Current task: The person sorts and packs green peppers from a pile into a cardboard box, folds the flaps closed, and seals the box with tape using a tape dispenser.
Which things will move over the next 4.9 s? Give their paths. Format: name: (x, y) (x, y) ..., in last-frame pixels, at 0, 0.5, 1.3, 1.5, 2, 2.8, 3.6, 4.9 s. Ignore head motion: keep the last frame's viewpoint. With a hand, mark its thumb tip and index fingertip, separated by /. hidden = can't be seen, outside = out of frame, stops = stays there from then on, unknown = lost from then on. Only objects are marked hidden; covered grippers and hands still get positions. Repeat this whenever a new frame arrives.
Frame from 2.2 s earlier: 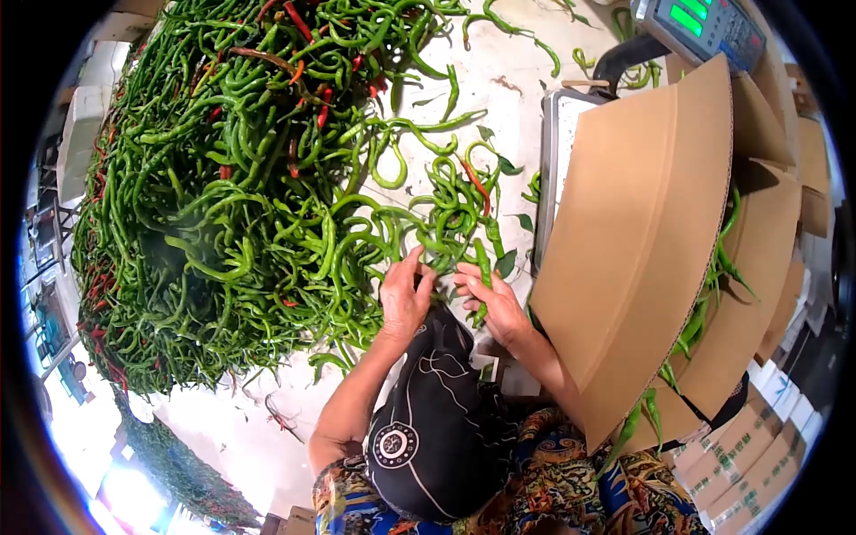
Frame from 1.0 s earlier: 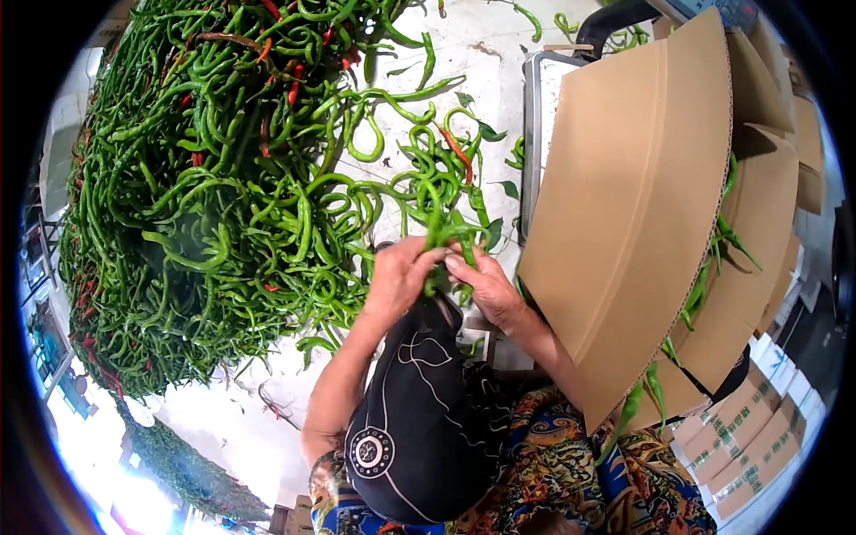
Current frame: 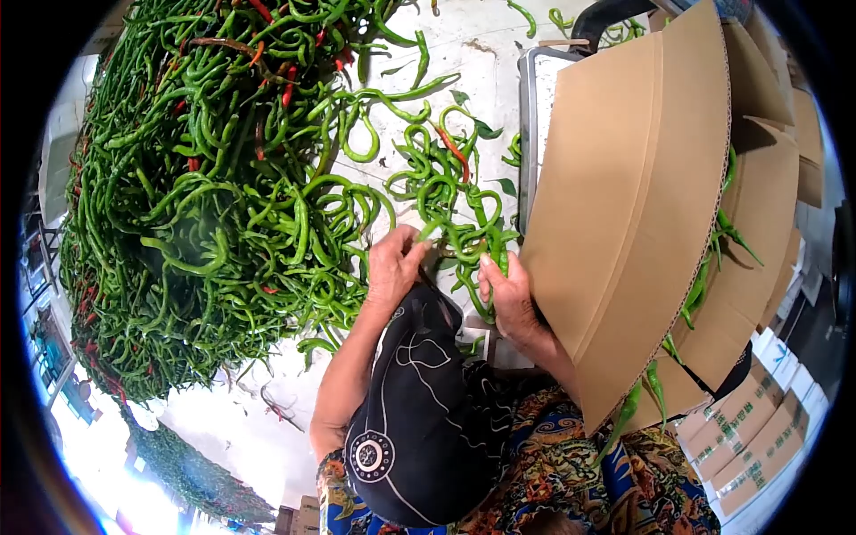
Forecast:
bunch of curly green peppers: (487, 254) (486, 258) (480, 253) (485, 251) (481, 250) (472, 245) (472, 230) (332, 389)
left hand: (430, 244)/(417, 245) (443, 228)/(429, 228) (384, 206)/(387, 197) (431, 208)/(426, 202) (353, 207)/(355, 192) (451, 281)/(458, 254) (354, 195)/(342, 169) (215, 489)/(219, 368)
right hand: (484, 257)/(482, 262) (476, 270)/(475, 270) (480, 266)/(473, 265) (479, 268)/(477, 266) (468, 278)/(469, 277) (465, 250)/(464, 240) (466, 256)/(467, 234) (469, 383)/(486, 295)

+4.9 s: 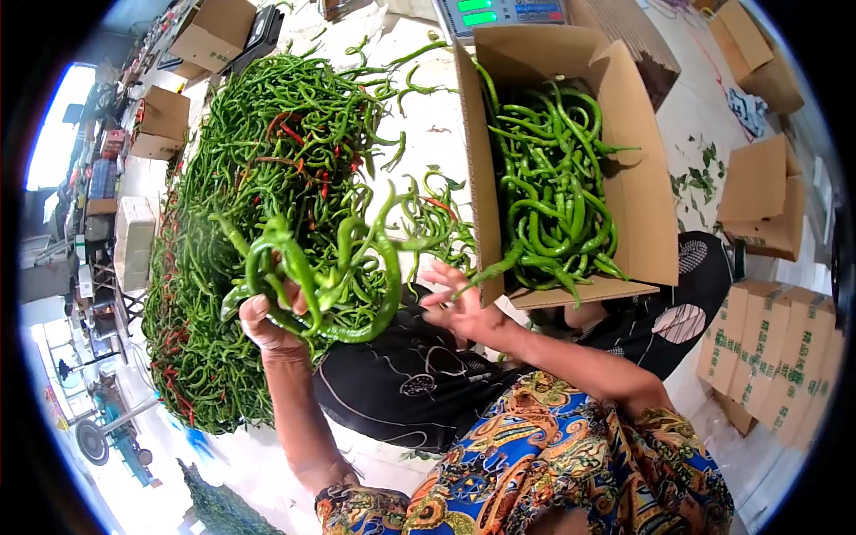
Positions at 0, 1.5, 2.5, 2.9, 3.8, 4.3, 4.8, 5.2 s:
open cardboard box of peppers: (559, 174) (559, 174) (542, 183) (545, 186) stops
bunch of curly green peppers: (321, 274) (584, 169) hidden hidden hidden hidden hidden hidden
long bent green pepper: hidden hidden (624, 263) (624, 263) (624, 263) (583, 289) (554, 224) (531, 179)
left hand: (252, 303)/(277, 254) (524, 77)/(504, 90) (454, 183)/(456, 179) (460, 181)/(459, 179) (458, 195)/(455, 191) (547, 311)/(554, 291) (545, 239)/(542, 254) (514, 190)/(515, 197)
right hand: (425, 318)/(431, 263) (664, 202)/(672, 169) (643, 186)/(638, 187) (642, 190)/(632, 191) (643, 202)/(644, 200) (601, 291)/(610, 287) (645, 205)/(643, 193) (571, 269)/(577, 249)

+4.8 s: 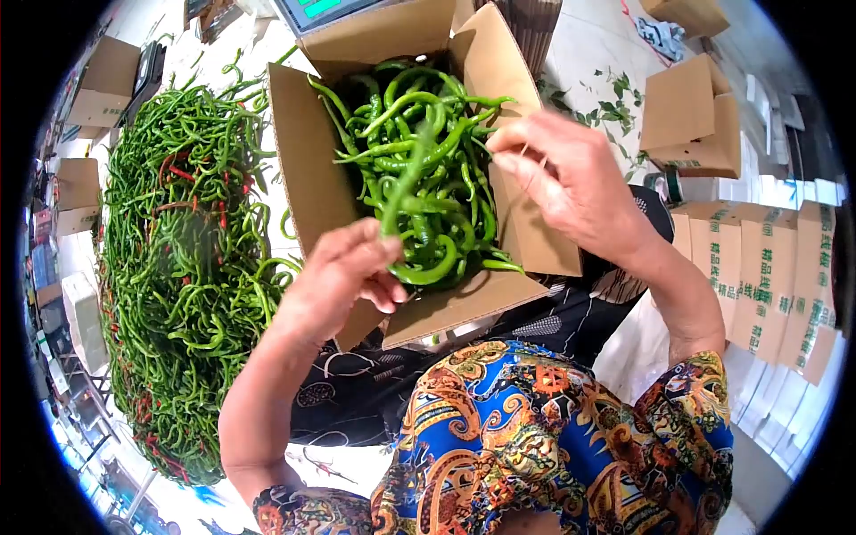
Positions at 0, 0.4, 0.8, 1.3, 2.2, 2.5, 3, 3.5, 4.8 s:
long bent green pepper: (392, 221) (327, 190) (421, 218) hidden hidden hidden hidden hidden hidden
left hand: (395, 236)/(400, 250) (327, 202)/(344, 203) (400, 243)/(381, 244) (430, 293)/(413, 287) (412, 143)/(387, 112) (391, 150)/(372, 123) (343, 156)/(347, 117) (280, 267)/(285, 261) (284, 312)/(261, 311)
right hand: (508, 167)/(504, 152) (455, 250)/(461, 224) (489, 252)/(486, 250) (486, 198)/(455, 155) (468, 187)/(455, 156) (501, 160)/(492, 148) (487, 118)/(485, 117) (500, 70)/(492, 62) (399, 159)/(390, 151)

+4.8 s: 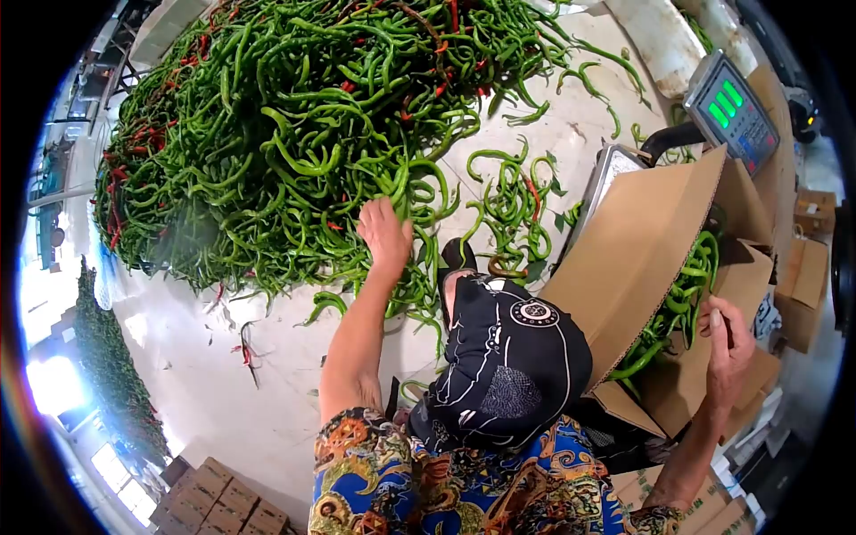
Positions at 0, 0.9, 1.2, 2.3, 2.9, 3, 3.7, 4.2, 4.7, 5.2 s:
handful of long green peppers: (385, 194) (341, 246) (349, 250) (785, 323) (766, 334) (774, 341) (731, 304) (712, 324) (693, 368) (720, 394)
short straight green pepper: hidden hidden hidden hidden (755, 316) (733, 308) (779, 258) (484, 171) hidden hidden
left hand: (405, 224)/(387, 198) (310, 238)/(318, 236) (305, 241)/(320, 238) (815, 292)/(792, 271) (726, 340)/(740, 323) (718, 309)/(729, 302) (773, 283)/(756, 280) (475, 216)/(469, 217) (298, 350)/(289, 351) (680, 333)/(698, 299)
right hand: (717, 314)/(713, 299) (692, 297)/(687, 285) (682, 296)/(677, 286) (790, 338)/(786, 300) (761, 357)/(766, 341) (764, 355)/(768, 342) (742, 312)/(739, 277) (700, 382)/(697, 343) (685, 418)/(681, 401) (729, 405)/(725, 398)

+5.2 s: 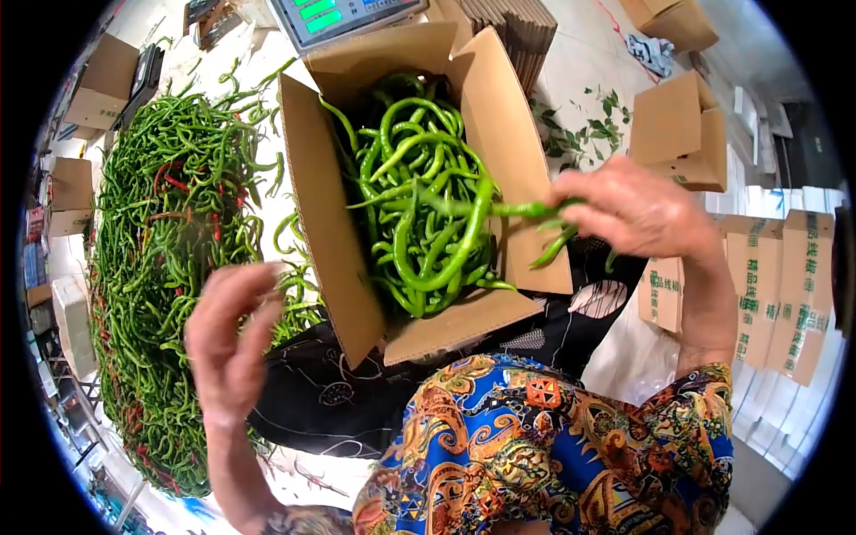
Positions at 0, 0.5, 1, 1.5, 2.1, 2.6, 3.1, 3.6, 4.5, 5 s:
handful of long green peppers: (542, 218) (582, 196) (554, 188) (599, 170) (492, 172) (491, 176) (472, 186) (477, 179) (503, 227) hidden
U-shaped green pepper: (441, 274) (462, 262) (403, 211) (494, 267) (497, 279) (473, 282) (505, 287) (505, 287) hidden hidden
hooked green pepper: hidden hidden hidden hidden hidden hidden hidden hidden (459, 223) (411, 77)
left hand: (275, 304)/(267, 264) (428, 335)/(422, 323) (408, 302)/(393, 294) (464, 295)/(485, 262) (445, 280)/(428, 269) (449, 292)/(438, 282) (389, 268)/(390, 247) (453, 315)/(454, 306) (408, 246)/(437, 210) (367, 75)/(366, 72)
right hand: (572, 214)/(564, 210) (600, 175)/(584, 175) (578, 189)/(565, 182) (610, 131)/(571, 124) (496, 148)/(470, 148) (492, 168)/(473, 159) (479, 188)/(462, 168) (487, 166)/(461, 161) (521, 179)/(457, 187) (476, 250)/(458, 259)

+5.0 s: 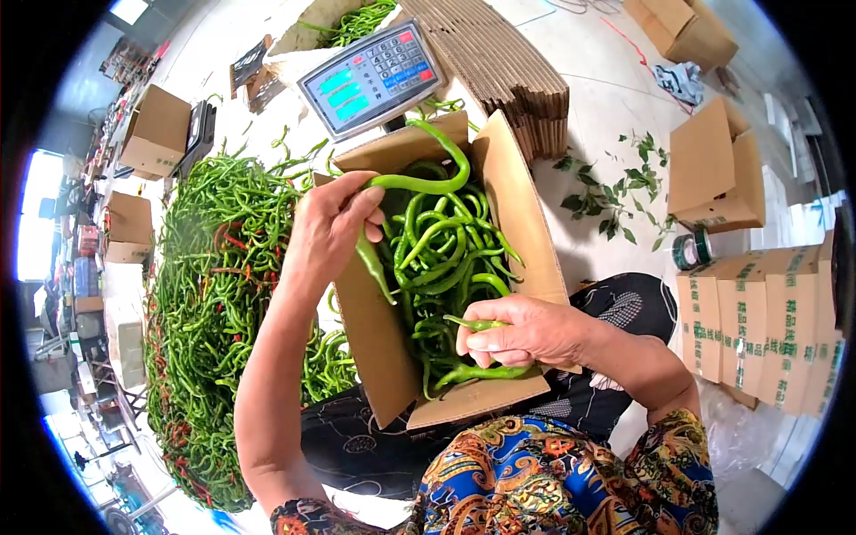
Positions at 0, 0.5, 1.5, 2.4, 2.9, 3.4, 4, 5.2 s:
hooked green pepper: (421, 183) (434, 155) (421, 213) stops
long curled green pepper: (495, 364) (497, 355) (534, 315) (432, 267) (360, 226) (311, 224) (247, 236) hidden
left hand: (379, 192)/(382, 182) (375, 186)/(379, 164) (502, 357)/(502, 317) (426, 304)/(446, 278) (359, 245)/(383, 220) (308, 245)/(333, 230) (241, 259)/(249, 251) (355, 310)/(362, 299)
right hand: (472, 345)/(462, 348) (475, 329)/(471, 345) (542, 243)/(519, 261) (549, 225)/(522, 276) (520, 243)/(502, 263) (509, 243)/(491, 244) (544, 242)/(554, 199) (541, 266)/(537, 254)

